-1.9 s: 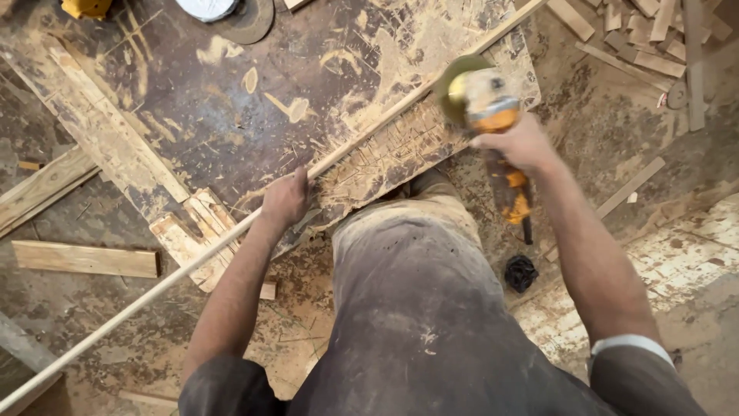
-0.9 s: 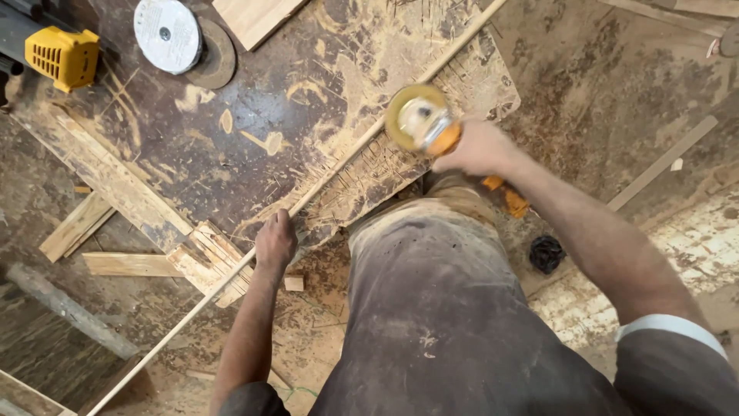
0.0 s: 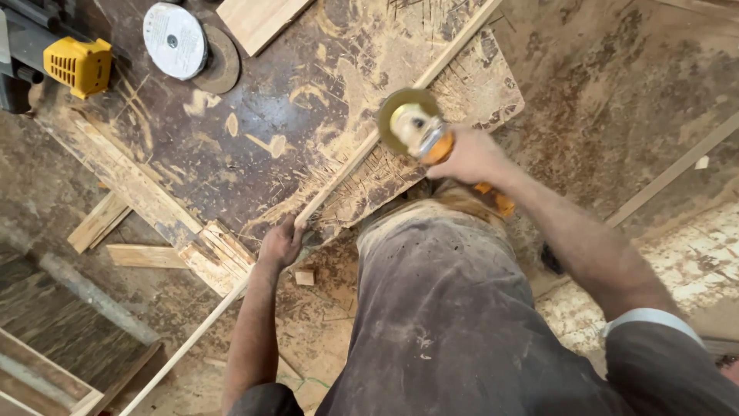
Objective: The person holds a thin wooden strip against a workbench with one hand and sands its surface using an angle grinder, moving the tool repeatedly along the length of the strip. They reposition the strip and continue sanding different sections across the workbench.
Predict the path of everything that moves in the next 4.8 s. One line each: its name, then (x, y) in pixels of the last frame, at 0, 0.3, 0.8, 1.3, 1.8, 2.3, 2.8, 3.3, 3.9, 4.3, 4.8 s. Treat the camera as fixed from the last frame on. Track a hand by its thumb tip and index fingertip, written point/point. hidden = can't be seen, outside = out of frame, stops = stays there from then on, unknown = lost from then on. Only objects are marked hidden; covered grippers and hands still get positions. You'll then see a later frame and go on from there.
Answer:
orange angle grinder: (439, 148) (570, 41) (441, 143) (601, 44) (626, 120) (570, 151) (415, 162) (345, 165) (343, 175) (332, 171) (320, 172)
long thin wooden strip: (300, 220) (304, 220) (293, 223) (294, 213) (268, 161) (200, 202) (200, 202) (200, 202) (200, 202) (283, 99) (309, 9)
left hand: (301, 225)/(297, 214) (306, 222)/(304, 225) (296, 222)/(297, 231) (296, 221)/(285, 211) (323, 103)/(311, 84) (454, 234)/(468, 179) (381, 229)/(375, 189) (364, 214)/(362, 177) (370, 221)/(336, 205) (376, 197)/(342, 202) (366, 184)/(328, 204)
right hand: (429, 174)/(441, 144) (535, 50)/(547, 34) (432, 172)/(446, 131) (574, 24)/outside (631, 117)/(636, 91) (591, 140)/(589, 102) (424, 149)/(416, 115) (338, 163)/(319, 145) outside outside outside

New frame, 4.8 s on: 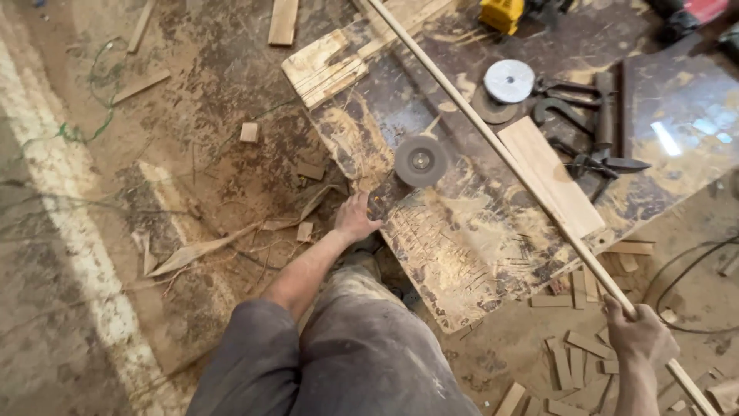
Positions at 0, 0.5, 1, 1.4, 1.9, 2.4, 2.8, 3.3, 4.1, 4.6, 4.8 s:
orange angle grinder: (398, 183) (421, 167) (425, 173) hidden hidden hidden hidden hidden hidden hidden hidden
long thin wooden strip: (531, 194) (677, 290) outside outside outside outside outside outside hidden hidden hidden
left hand: (384, 220)/(368, 185) (413, 207)/(388, 171) (426, 207)/(396, 168) (464, 312)/(464, 272) (507, 369)/(503, 333) (486, 413)/(485, 379) outside/(505, 408) outside outside outside outside
right hand: (604, 291)/(622, 317) (621, 414)/outside outside outside outside outside outside outside outside outside outside

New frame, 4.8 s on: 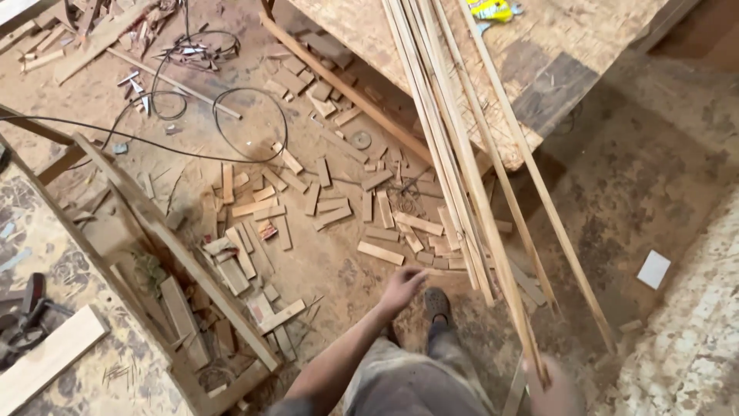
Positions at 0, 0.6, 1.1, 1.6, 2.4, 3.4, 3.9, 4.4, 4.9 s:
long thin wooden strip: (473, 185) (450, 202) (371, 279) outside outside outside outside outside outside
left hand: (429, 269)/(431, 271) (462, 265)/(476, 283) (385, 337)/(422, 343) outside outside outside outside outside outside
right hand: (525, 355)/(531, 357) (480, 396)/(487, 393) outside/(470, 413) outside (326, 373)/(335, 367) (310, 270)/(339, 266) outside outside outside

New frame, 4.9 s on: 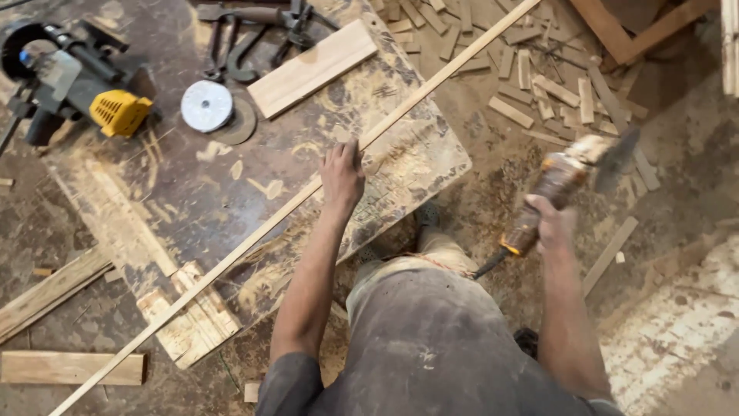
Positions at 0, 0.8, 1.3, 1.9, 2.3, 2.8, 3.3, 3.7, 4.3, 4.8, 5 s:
orange angle grinder: (557, 191) (631, 137) (536, 70) (494, 118) (538, 124) (546, 160) (559, 120) (606, 113) (619, 154) (577, 222) (529, 192)
long thin wooden strip: (318, 183) (342, 183) (309, 209) (309, 209) (309, 209) (309, 209) (309, 209) (361, 176) (358, 179) (321, 218) (296, 242)
left hand: (360, 153)/(357, 141) (404, 152)/(389, 131) (520, 164)/(496, 128) (463, 197)/(479, 179) (454, 200)/(453, 193) (497, 224)/(487, 182) (511, 188)/(497, 155) (388, 164)/(373, 165) (409, 157)/(401, 163) (368, 193)/(354, 196) (330, 224)/(317, 227)
right hand: (532, 194)/(535, 190) (591, 159)/(603, 141) (515, 103)/(511, 78) (519, 108)/(473, 95) (554, 111)/(539, 96) (548, 154)/(547, 144) (571, 114)/(560, 109) (609, 107)/(602, 103) (635, 149)/(628, 138) (585, 219)/(593, 202) (528, 189)/(545, 170)

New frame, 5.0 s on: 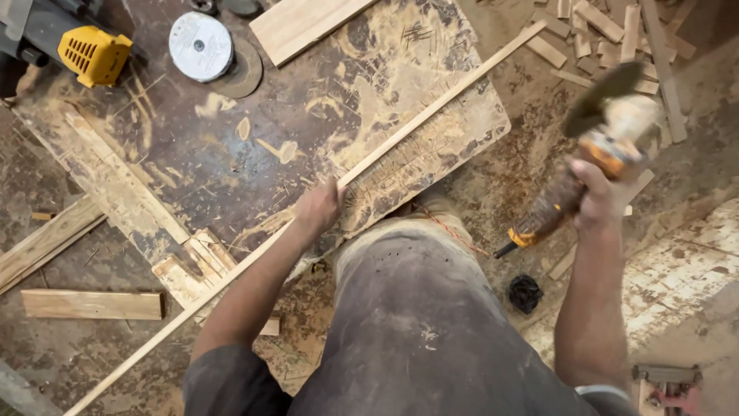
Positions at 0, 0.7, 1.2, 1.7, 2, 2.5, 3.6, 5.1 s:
orange angle grinder: (583, 171) (503, 129) (445, 162) (503, 126) (415, 179) (493, 123) (451, 158) (587, 143)
long thin wooden strip: (312, 208) (313, 232) (315, 225) (310, 228) (311, 220) (308, 223) (314, 221) (324, 193)
left hand: (347, 187)/(331, 188) (315, 233)/(303, 243) (315, 232)/(303, 240) (322, 223)/(308, 228) (324, 214)/(311, 219) (325, 209)/(318, 213) (316, 228)/(304, 229) (340, 187)/(327, 185)
right hand: (578, 165)/(600, 141) (486, 149)/(496, 133) (440, 182)/(453, 148) (484, 137)/(491, 124) (413, 204)/(429, 170) (470, 139)/(485, 122) (446, 181)/(465, 145) (583, 125)/(596, 110)

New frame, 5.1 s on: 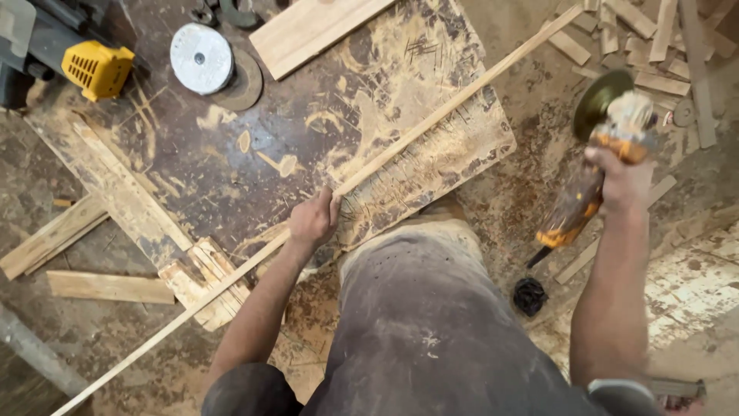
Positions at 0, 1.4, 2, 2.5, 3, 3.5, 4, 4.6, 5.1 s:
orange angle grinder: (595, 168) (475, 170) (539, 130) (587, 106) (517, 142) (447, 176) (552, 115) (571, 100) (496, 144)
long thin wooden strip: (323, 205) (314, 223) (319, 219) (325, 217) (326, 217) (324, 216) (320, 216) (328, 214) (331, 214)
left hand: (340, 198)/(328, 194) (333, 220)/(317, 225) (328, 221)/(313, 223) (328, 223)/(315, 228) (334, 218)/(320, 222) (346, 207)/(331, 214) (336, 205)/(335, 200) (333, 212)/(329, 217) (335, 213)/(331, 221)
right hand: (592, 149)/(608, 133) (461, 190)/(478, 173) (515, 145)/(536, 134) (559, 106)/(577, 105) (499, 161)/(523, 145) (441, 201)/(457, 179) (520, 121)/(544, 113) (542, 111)/(563, 102) (483, 169)/(499, 148)

